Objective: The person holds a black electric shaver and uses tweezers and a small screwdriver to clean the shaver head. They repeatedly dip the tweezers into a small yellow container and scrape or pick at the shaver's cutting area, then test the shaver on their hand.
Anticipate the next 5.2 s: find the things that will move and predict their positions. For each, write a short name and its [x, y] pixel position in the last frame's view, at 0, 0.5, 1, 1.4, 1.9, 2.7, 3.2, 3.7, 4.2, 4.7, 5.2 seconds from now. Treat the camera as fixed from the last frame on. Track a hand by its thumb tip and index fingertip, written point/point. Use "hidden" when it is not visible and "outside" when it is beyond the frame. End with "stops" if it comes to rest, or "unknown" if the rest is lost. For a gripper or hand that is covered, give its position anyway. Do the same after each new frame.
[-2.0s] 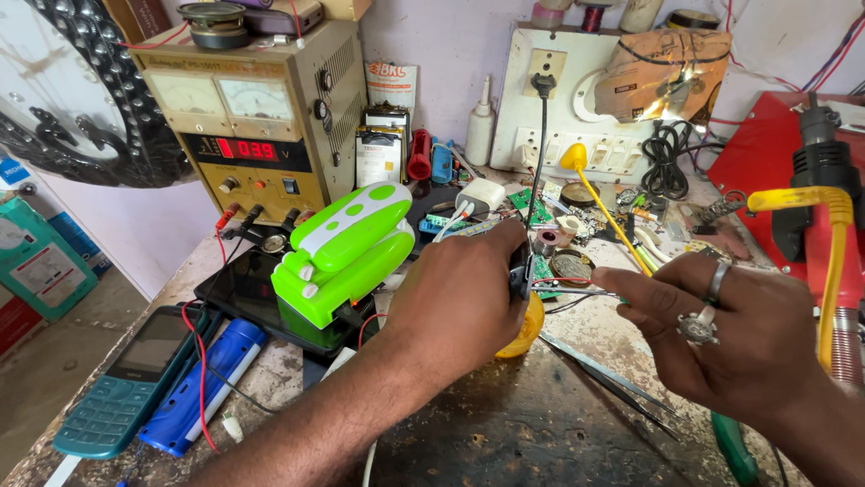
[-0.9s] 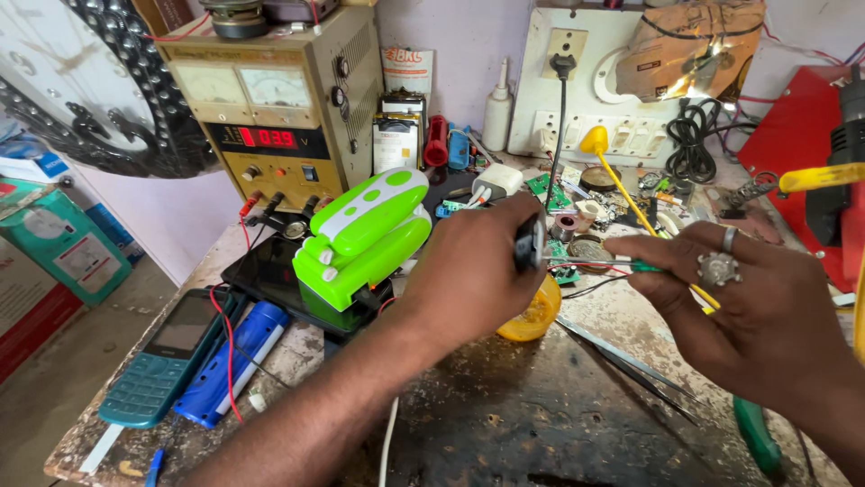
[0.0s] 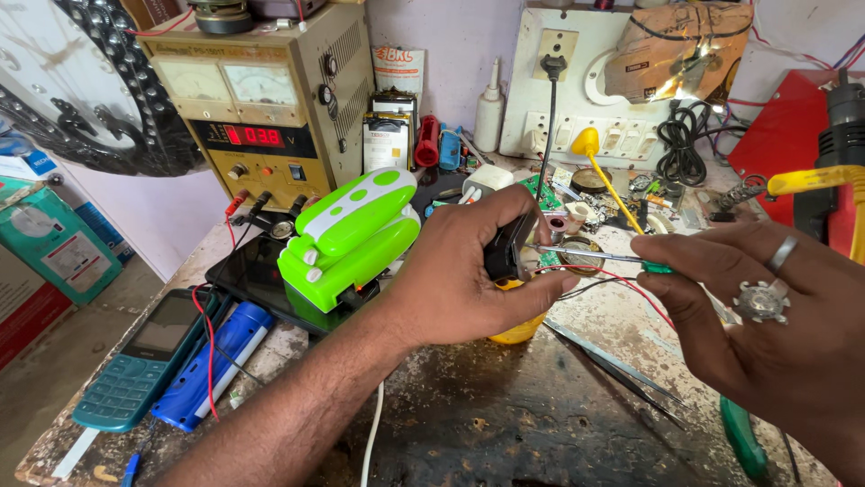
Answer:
black electric shaver: [508, 252] [509, 253] [510, 265] [516, 262] [513, 248] [520, 256] [521, 262] [521, 261] [506, 219] [561, 283] [614, 284]
green-handled screwdriver: [642, 262] [640, 264] [639, 283] [624, 279] [632, 282] [641, 283] [631, 308] [615, 304] [650, 242] hidden hidden
left hand: [569, 292]/[528, 240] [560, 282]/[533, 244] [538, 280]/[526, 254] [536, 283]/[531, 243] [553, 283]/[542, 237] [550, 291]/[538, 250] [544, 284]/[539, 235] [533, 275]/[527, 242] [529, 245]/[530, 169] [611, 273]/[554, 209] [605, 281]/[575, 180]
right hand: [651, 279]/[653, 236] [665, 286]/[647, 240] [655, 291]/[599, 262] [624, 297]/[609, 270] [641, 299]/[625, 257] [688, 309]/[620, 284] [649, 315]/[591, 290] [613, 302]/[599, 287] [664, 256]/[642, 223] [626, 274]/[597, 243] [649, 275]/[588, 277]

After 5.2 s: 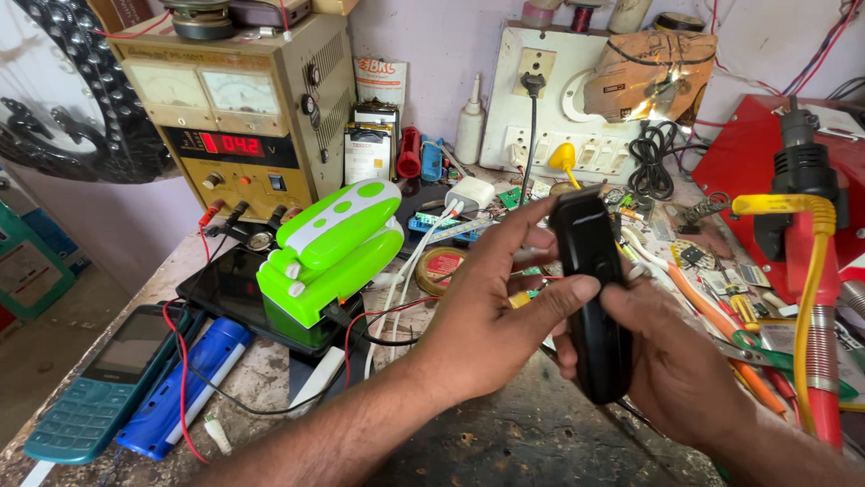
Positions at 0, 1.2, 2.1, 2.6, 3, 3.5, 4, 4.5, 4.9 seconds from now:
black electric shaver: [593, 295] [582, 314] [612, 333] [607, 328] [612, 320] [604, 301] [612, 310] [631, 266] [631, 261]
left hand: [586, 292]/[556, 193] [567, 286]/[591, 286] [620, 328]/[610, 289] [605, 326]/[601, 288] [595, 367]/[573, 210] [405, 201]/[560, 177] [436, 233]/[568, 181] [557, 311]/[593, 225] [546, 302]/[583, 228]
right hand: [625, 286]/[568, 288] [593, 282]/[558, 327] [648, 281]/[579, 325] [645, 279]/[576, 318] [636, 293]/[572, 314] [593, 332]/[599, 324] [594, 319]/[594, 263] [588, 292]/[612, 252] [592, 283]/[624, 249]

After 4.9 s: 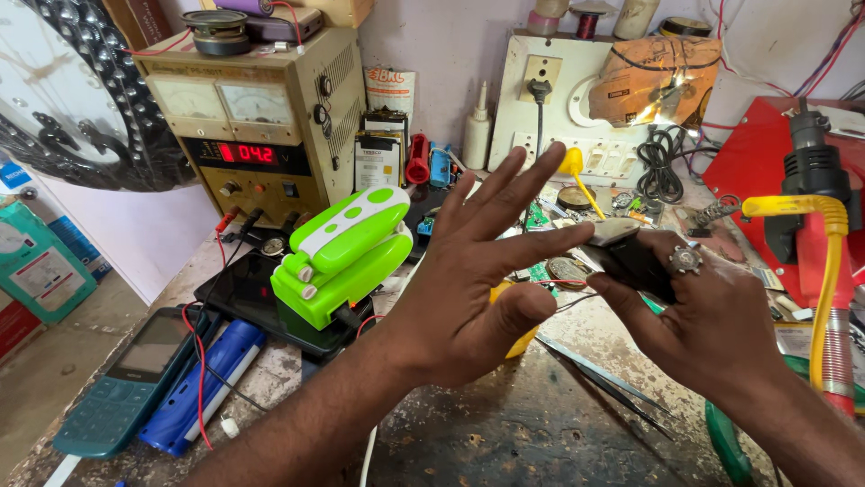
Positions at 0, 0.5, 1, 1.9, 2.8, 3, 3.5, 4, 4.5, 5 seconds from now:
black electric shaver: [639, 265] [634, 267] [627, 273] [618, 329] [611, 340] [610, 338] [606, 327] stops
left hand: [551, 304]/[590, 232] [547, 305]/[587, 235] [487, 202]/[500, 230] [573, 323]/[545, 170] [577, 310]/[570, 195] [577, 309]/[568, 196] [563, 287]/[543, 186] [558, 285]/[528, 184] [569, 294]/[530, 181] [569, 290]/[534, 180]
right hand: [600, 286]/[632, 253] [595, 289]/[625, 247] [593, 305]/[621, 263] [633, 306]/[590, 338] [640, 298]/[584, 338] [638, 300]/[585, 343] [652, 278]/[569, 298] [655, 276]/[571, 306] [626, 284]/[581, 334] [613, 292]/[583, 349]

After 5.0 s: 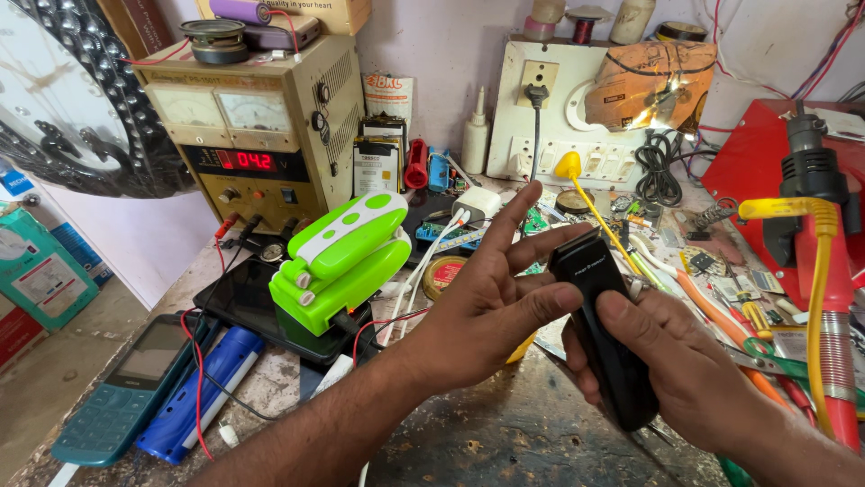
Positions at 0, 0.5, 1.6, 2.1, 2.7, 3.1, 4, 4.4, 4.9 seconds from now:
black electric shaver: [607, 331] [602, 329] [594, 327] [595, 333] [602, 335] [606, 284] [489, 263] [489, 406] [506, 405]
metal tweezers: hidden hidden hidden hidden hidden hidden [569, 417] [589, 360] [669, 301]
left hand: [567, 294]/[532, 185] [563, 292]/[534, 184] [540, 271]/[575, 245] [531, 264]/[572, 259] [536, 266]/[574, 254] [575, 299]/[570, 250] [522, 292]/[486, 263] [523, 462]/[523, 379] [545, 462]/[557, 393]
right hand: [612, 296]/[583, 353] [608, 300]/[576, 355] [594, 312]/[575, 351] [600, 302]/[572, 355] [612, 294]/[573, 348] [639, 273]/[595, 252] [604, 434]/[574, 402] [586, 379]/[564, 342] [650, 328]/[649, 303]

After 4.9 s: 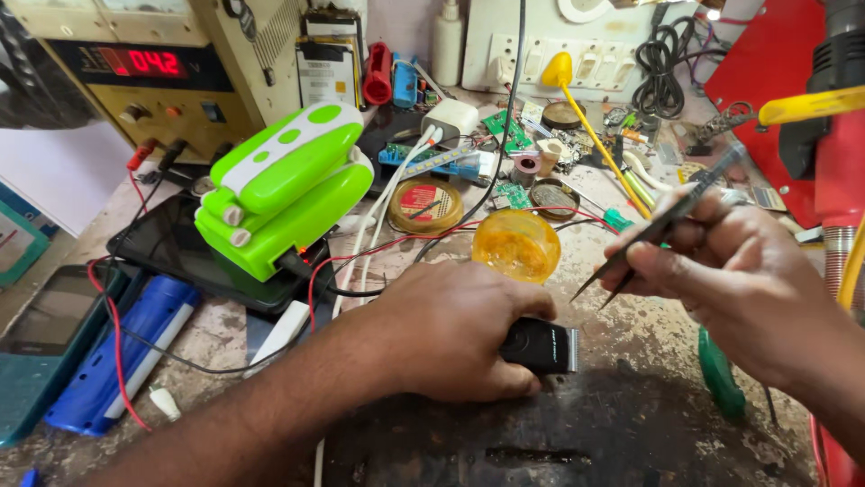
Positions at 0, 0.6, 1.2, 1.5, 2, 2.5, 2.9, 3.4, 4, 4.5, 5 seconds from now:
black electric shaver: [487, 341] [471, 340] [463, 333] stops
metal tweezers: [662, 225] [717, 260] [711, 253] [701, 252] [696, 211] [697, 254] [693, 249] [693, 253] [698, 253] stops
left hand: [527, 395]/[540, 326] [560, 402]/[519, 351] [555, 379]/[516, 338] [555, 381]/[522, 335] [561, 380]/[523, 331] [586, 396]/[529, 330] [585, 397]/[524, 330] [590, 396]/[523, 332] [585, 394]/[533, 330] [580, 394]/[531, 329] [577, 393]/[525, 331]
right hand: [640, 254]/[640, 227] [669, 286]/[678, 256] [684, 266]/[665, 271] [678, 268]/[664, 268] [640, 269]/[626, 253] [632, 310]/[622, 291] [631, 304]/[621, 285] [625, 309]/[614, 294] [641, 306]/[627, 289] [640, 318]/[624, 300] [638, 321]/[623, 304]

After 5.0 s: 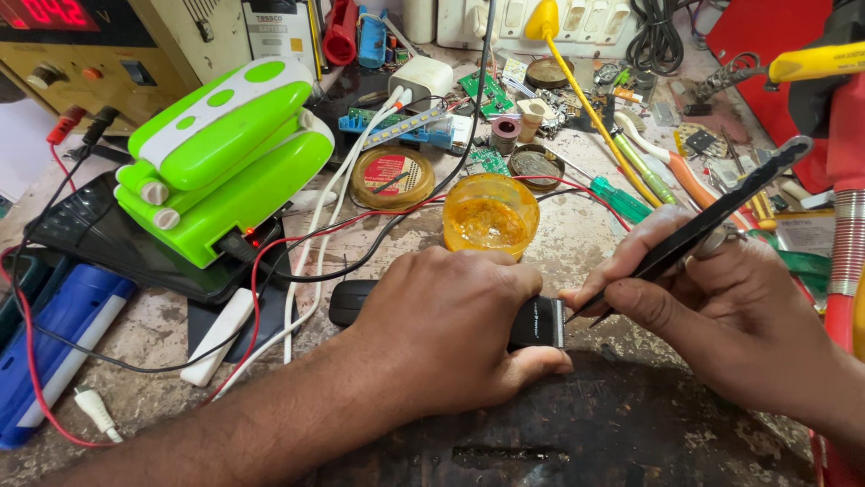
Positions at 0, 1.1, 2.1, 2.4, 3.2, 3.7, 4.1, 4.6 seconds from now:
black electric shaver: [446, 314] [444, 310] [446, 325] [453, 346] [457, 317] [457, 311] stops
metal tweezers: [692, 231] [682, 233] [704, 186] [704, 174] [728, 144] [679, 211] [740, 160] [724, 178]
small yellow battery: hidden hidden hidden [669, 259] [669, 259] [661, 246] [660, 202] [643, 212]
left hand: [561, 376]/[507, 312] [563, 376]/[510, 311] [565, 400]/[496, 324] [570, 435]/[506, 349] [570, 389]/[514, 308] [551, 382]/[501, 307] [550, 380]/[504, 302] [545, 370]/[498, 302]
right hand: [627, 298]/[612, 280] [610, 296]/[602, 276] [651, 216]/[628, 229] [676, 191]/[651, 188] [699, 179]/[682, 166] [641, 267]/[692, 245] [672, 192]/[650, 189] [651, 198]/[654, 164]

